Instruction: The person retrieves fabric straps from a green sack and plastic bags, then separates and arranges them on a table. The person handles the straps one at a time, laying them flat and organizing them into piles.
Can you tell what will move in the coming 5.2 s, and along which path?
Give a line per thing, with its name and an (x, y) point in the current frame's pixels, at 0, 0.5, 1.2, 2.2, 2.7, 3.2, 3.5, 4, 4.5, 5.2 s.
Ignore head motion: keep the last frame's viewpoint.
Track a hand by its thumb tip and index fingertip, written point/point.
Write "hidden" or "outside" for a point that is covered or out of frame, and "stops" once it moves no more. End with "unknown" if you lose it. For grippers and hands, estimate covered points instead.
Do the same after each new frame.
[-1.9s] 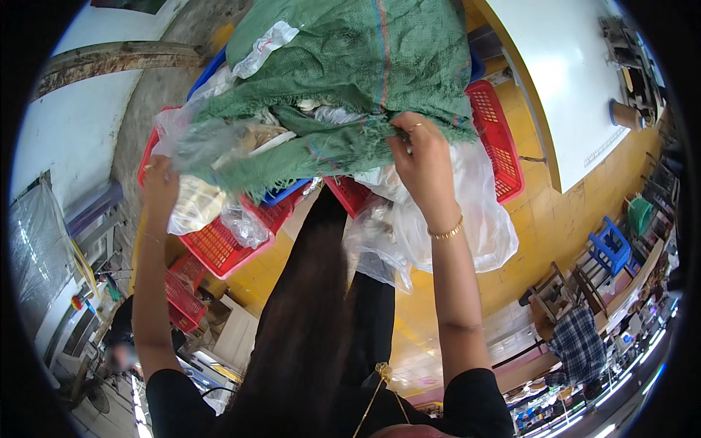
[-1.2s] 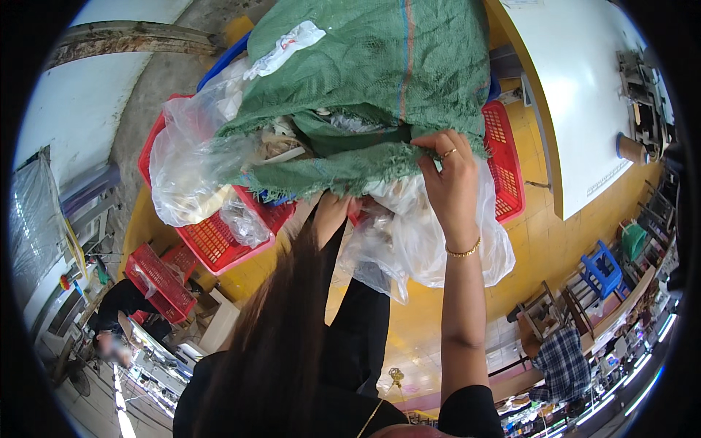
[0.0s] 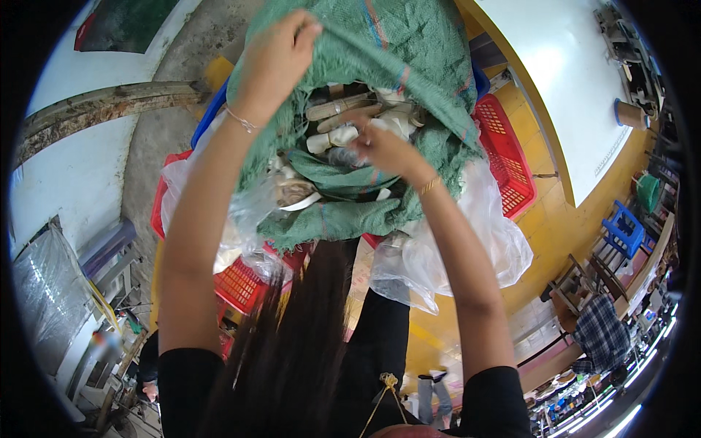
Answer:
green woven sack: (356, 115) (340, 96) (309, 82) (298, 77) (303, 70) (295, 63) (307, 59) (309, 68) (310, 68) (311, 79)
bundle of beige cords: hidden (345, 50) (345, 50) (345, 50) (345, 50) (345, 50) (345, 50) (351, 13) (335, 18) (335, 18)
small clear bag of beige pieces: (400, 118) (400, 118) (390, 56) (400, 78) (406, 73) (426, 101) (399, 83) (399, 83) (399, 83) hidden
left hand: (313, 30)/(303, 30) outside outside outside outside outside outside outside outside (233, 11)/outside
right hand: (353, 144)/(348, 123) outside outside (389, 80)/(376, 52) (415, 45)/(413, 32) (433, 146)/(427, 138) (411, 109)/(403, 106) (414, 24)/(410, 15) (361, 141)/(352, 128) (380, 161)/(371, 145)

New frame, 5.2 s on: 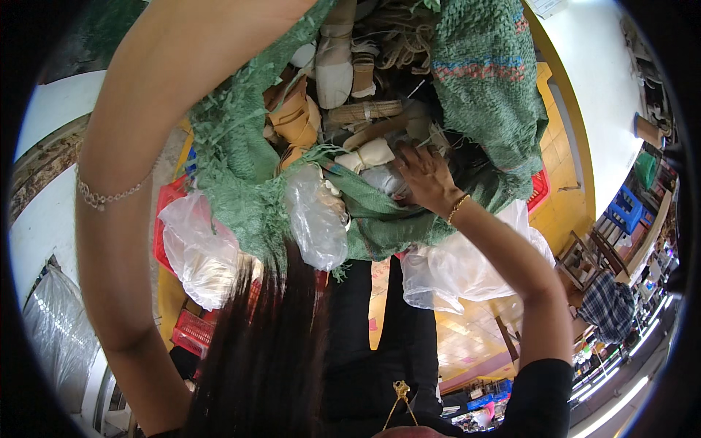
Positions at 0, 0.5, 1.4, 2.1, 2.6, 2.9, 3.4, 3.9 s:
green woven sack: (367, 120) (365, 135) (385, 138) (373, 130) (312, 137) (281, 128) (289, 110) (272, 106)
left hand: (231, 12)/outside (336, 29)/outside outside (231, 9)/outside (187, 49)/(176, 17) (171, 92)/(160, 65) (150, 104)/(145, 77) (151, 96)/(148, 69)
right hand: (407, 176)/(395, 159) (465, 122)/(456, 104) (387, 245)/(382, 235) (378, 243)/(371, 226) (300, 77)/(283, 55) (376, 92)/(357, 80) (410, 82)/(399, 66) (337, 10)/outside

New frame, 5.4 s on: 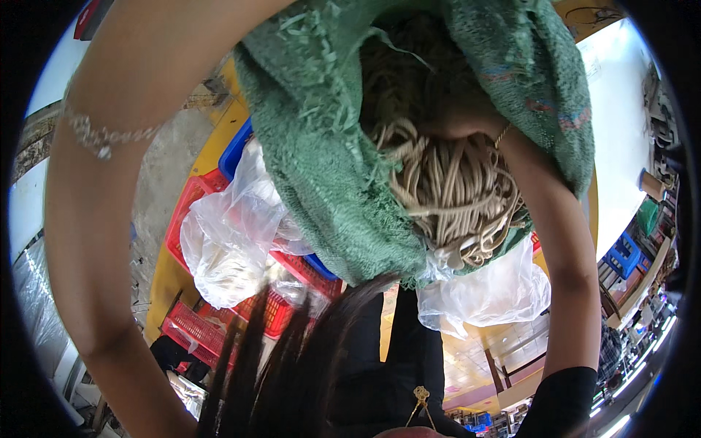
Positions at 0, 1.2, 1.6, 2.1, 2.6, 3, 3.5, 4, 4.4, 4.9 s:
green woven sack: (405, 126) (396, 106) (384, 106) (379, 103) (382, 104) (379, 87) (423, 121) (463, 181) (484, 196) (472, 191)
clear bag of white straps: hidden hidden hidden hidden hidden hidden (396, 82) (434, 187) (423, 161) (521, 400)
bundle of beige cords: (451, 186) (457, 208) stops
left hand: outside (236, 26)/(246, 14) (237, 25)/(250, 13) (228, 26)/(242, 12) (213, 25)/(225, 11) outside outside outside (477, 41)/(447, 13) (463, 25)/(422, 8)
right hand: (414, 124)/(428, 118) (452, 121)/(455, 108) (451, 116)/(454, 106) (446, 112)/(448, 104) (490, 171)/(491, 164) (429, 56)/(431, 54) (482, 113)/(481, 112) (473, 265)/(475, 260) (469, 194)/(476, 192) (579, 400)/(578, 387)

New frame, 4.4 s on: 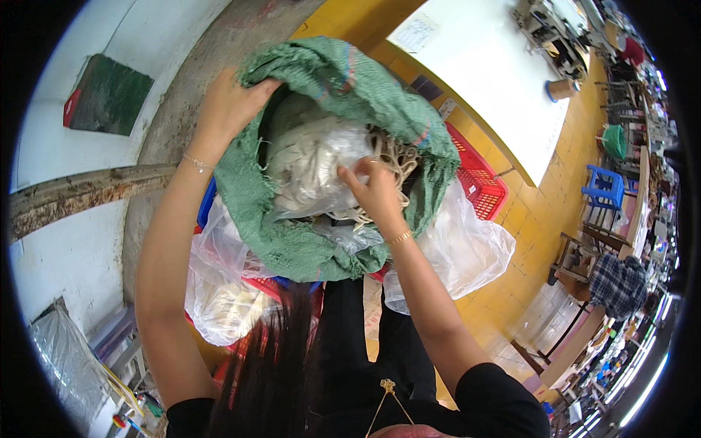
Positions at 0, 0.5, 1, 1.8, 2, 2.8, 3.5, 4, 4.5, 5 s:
green woven sack: (334, 159) (338, 164) (341, 173) (346, 183) (341, 190) (324, 186) (355, 222) (321, 194) (310, 215) (276, 317)
clear bag of white straps: (318, 166) (458, 303) (506, 71) (472, 31) stops
large white plastic bag: (460, 246) (460, 246) (460, 246) (433, 226) (432, 223) (435, 226) (519, 358) (550, 402) (481, 426) (405, 407)
left hand: (273, 81)/(264, 74) (272, 75)/(261, 75) (263, 89)/(231, 90) (239, 166)/(220, 156) (242, 193)/(208, 178) (263, 275)/(269, 267) (293, 299)/(307, 287) (335, 278)/(336, 265) (343, 271)/(349, 255) (366, 381)/(379, 354)
right hand: (344, 169)/(358, 168) (537, 280)/(522, 266) (547, 152)/(541, 142) (408, 274)/(431, 247) (433, 270)/(440, 251) (443, 263)/(443, 250) (574, 335)/(566, 332) unknown

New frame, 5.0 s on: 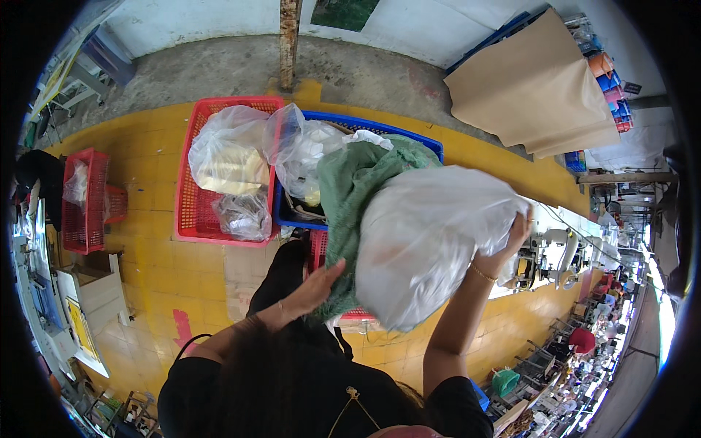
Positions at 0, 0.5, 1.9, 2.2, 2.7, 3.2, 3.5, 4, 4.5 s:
green woven sack: (356, 186) (399, 187) (437, 179) (455, 164) (457, 162) (441, 191) (444, 214) (450, 220) (469, 206)
large white plastic bag: (433, 241) (411, 204) (487, 195) (487, 195) (471, 169) (445, 198) stops
small clear bag of white and brown pieces: (338, 295) (338, 295) (338, 295) (338, 295) (338, 295) (338, 295) (348, 288) (357, 294) (543, 313)
left hand: (340, 266)/(349, 266) (366, 253)/(372, 259) (418, 104)/(426, 114) (428, 61)/(430, 70) (379, 102)/(378, 108) (378, 129)/(372, 132) (407, 163)/(400, 164) (389, 181)/(383, 173) (396, 205)/(394, 184)
right hand: (496, 209)/(502, 200) (339, 217)/(340, 203) (507, 228)/(500, 224) (511, 223)/(503, 224) (476, 171)/(490, 167) (470, 209)/(464, 199) (315, 294)/(345, 282) (354, 313)/(355, 309) (578, 327)/(578, 318)

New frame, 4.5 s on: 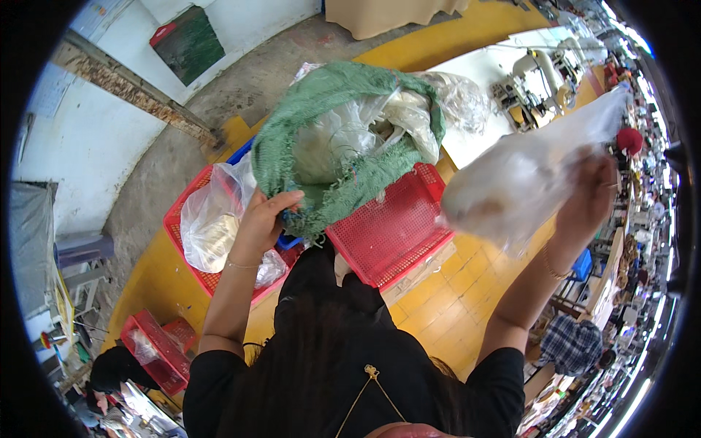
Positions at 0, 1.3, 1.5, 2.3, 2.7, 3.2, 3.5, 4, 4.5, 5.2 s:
green woven sack: (345, 142) (338, 118) (338, 124) (331, 136) (332, 129) (342, 125) (341, 132) stops
clear bag of white straps: (458, 101) (458, 101) (458, 101) (458, 101) (458, 101) (458, 101) (458, 101) (457, 106) (517, 154) (455, 333)
small clear bag of white and brown pieces: (520, 181) (390, 95) (390, 95) hidden hidden hidden hidden hidden hidden hidden
left hand: (297, 195)/(287, 177) (288, 136)/(282, 116) (308, 83)/(304, 74) (319, 93)/(309, 83) (315, 91)/(303, 82) (332, 90)/(324, 76) (433, 127)/(438, 120) (451, 113)/(445, 114) (548, 110)/(540, 112) (444, 326)/(444, 326)
right hand: (590, 160)/(583, 148) (274, 151)/(274, 153) (334, 132)/(330, 128) (339, 196)/(362, 169) (325, 153)/(343, 131) (333, 172)/(347, 141) (379, 246)/(386, 231) (399, 340)/(402, 338) (434, 314)/(433, 312) (466, 306)/(465, 296)

